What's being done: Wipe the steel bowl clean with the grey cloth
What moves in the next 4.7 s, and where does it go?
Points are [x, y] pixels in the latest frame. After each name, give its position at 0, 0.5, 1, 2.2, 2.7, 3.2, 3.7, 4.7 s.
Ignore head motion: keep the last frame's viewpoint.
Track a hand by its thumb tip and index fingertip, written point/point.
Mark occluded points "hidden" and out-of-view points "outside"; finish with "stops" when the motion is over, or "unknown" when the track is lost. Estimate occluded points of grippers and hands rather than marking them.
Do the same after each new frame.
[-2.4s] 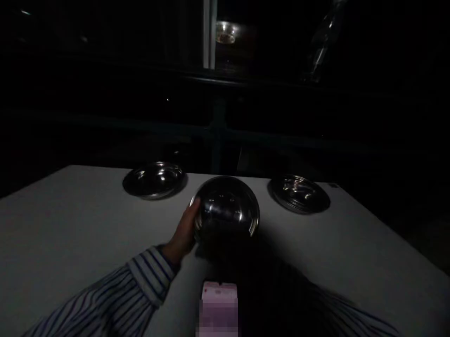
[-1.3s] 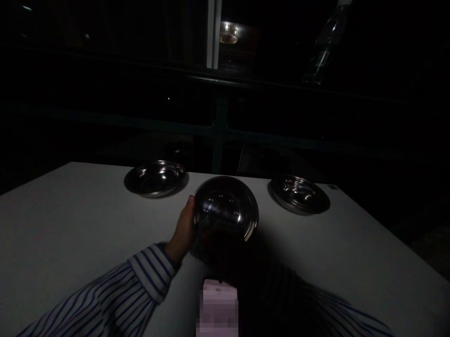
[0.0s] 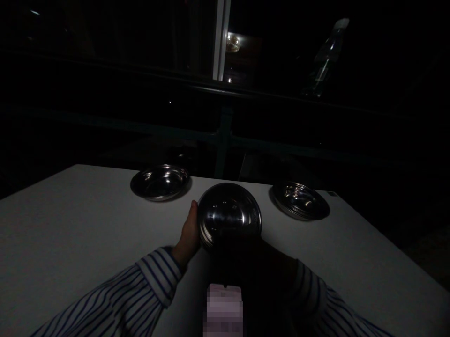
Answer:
steel bowl: [229, 218] [230, 229] [225, 233] [230, 230] [230, 226] [229, 224] stops
grey cloth: hidden hidden [206, 247] [212, 238] [216, 225] [237, 225] [216, 220] [219, 236]
left hand: [197, 201]/[211, 212] [202, 206]/[209, 221] [200, 212]/[208, 218] [202, 210]/[209, 212] [205, 209]/[212, 210] [203, 209]/[210, 207] [204, 208]/[212, 209] [201, 207]/[207, 207]

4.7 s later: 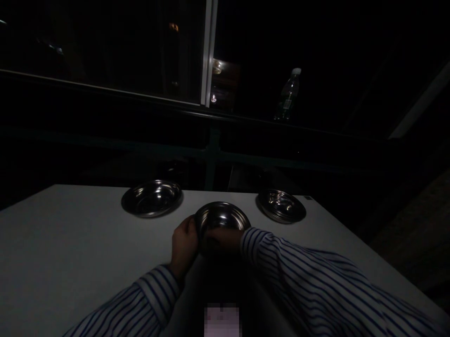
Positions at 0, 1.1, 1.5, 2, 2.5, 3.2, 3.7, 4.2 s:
steel bowl: [223, 231] [229, 240] [235, 241] [235, 241] [235, 241] [235, 241] [232, 239] [233, 237]
grey cloth: [213, 246] [229, 228] [243, 216] [233, 208] [220, 205] [227, 222] [216, 234] [215, 233]
left hand: [195, 219]/[201, 219] [200, 226]/[203, 226] [230, 203]/[223, 197] [227, 203]/[219, 201] [219, 194]/[218, 193] [200, 213]/[197, 218] [205, 223]/[210, 225] [207, 222]/[211, 220]
right hand: [210, 250]/[208, 249] [229, 216]/[225, 212] [249, 205]/[245, 198] [241, 201]/[235, 196] [227, 223]/[217, 208] [235, 220]/[231, 218] [223, 240]/[218, 236] [221, 235]/[218, 233]

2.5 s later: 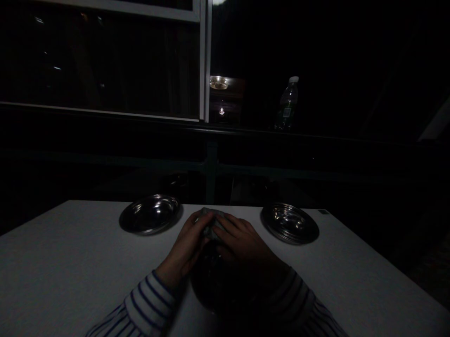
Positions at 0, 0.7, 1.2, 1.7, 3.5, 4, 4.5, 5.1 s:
steel bowl: [225, 273] [225, 273] [221, 268] [222, 266] [225, 263] [221, 263] stops
grey cloth: [212, 225] [223, 242] [213, 255] [212, 254] hidden hidden [211, 251] [208, 264]
left hand: [211, 212]/[211, 210] [193, 232]/[192, 237] [199, 243]/[206, 245] [201, 242]/[207, 240] stops
right hand: [220, 246]/[210, 228] [233, 240]/[229, 238] [220, 264]/[215, 257] [218, 257]/[216, 254] [210, 271]/[208, 264] [214, 268]/[208, 265] [219, 252]/[216, 252] [216, 266]/[209, 264]

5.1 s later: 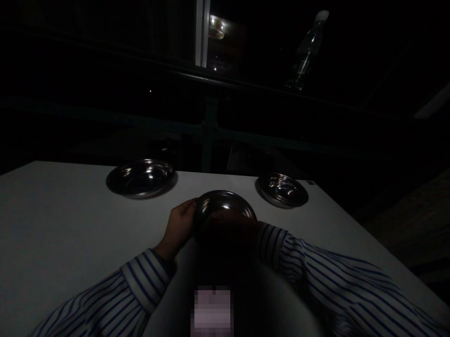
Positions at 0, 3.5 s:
right hand: [213, 225]/[206, 224] [204, 224]/[203, 219]

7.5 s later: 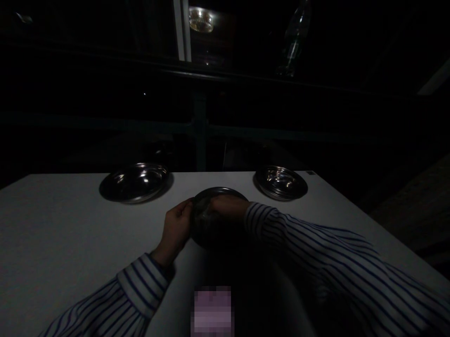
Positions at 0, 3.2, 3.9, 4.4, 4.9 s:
right hand: [212, 216]/[208, 217] [205, 220]/[204, 218] [199, 230]/[199, 226] [199, 218]/[200, 215] [213, 208]/[211, 207]

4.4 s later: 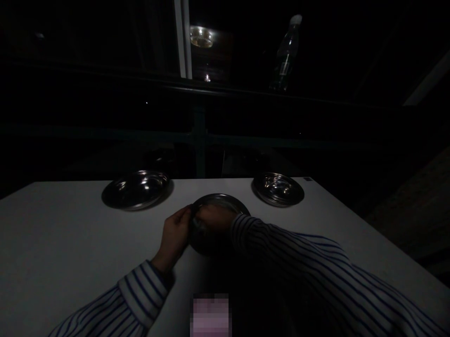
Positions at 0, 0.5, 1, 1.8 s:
grey cloth: [200, 226] [204, 220] [205, 219] [207, 217]
right hand: [198, 224]/[199, 221] [211, 214]/[210, 214] [198, 238]/[198, 231] [214, 212]/[214, 211]

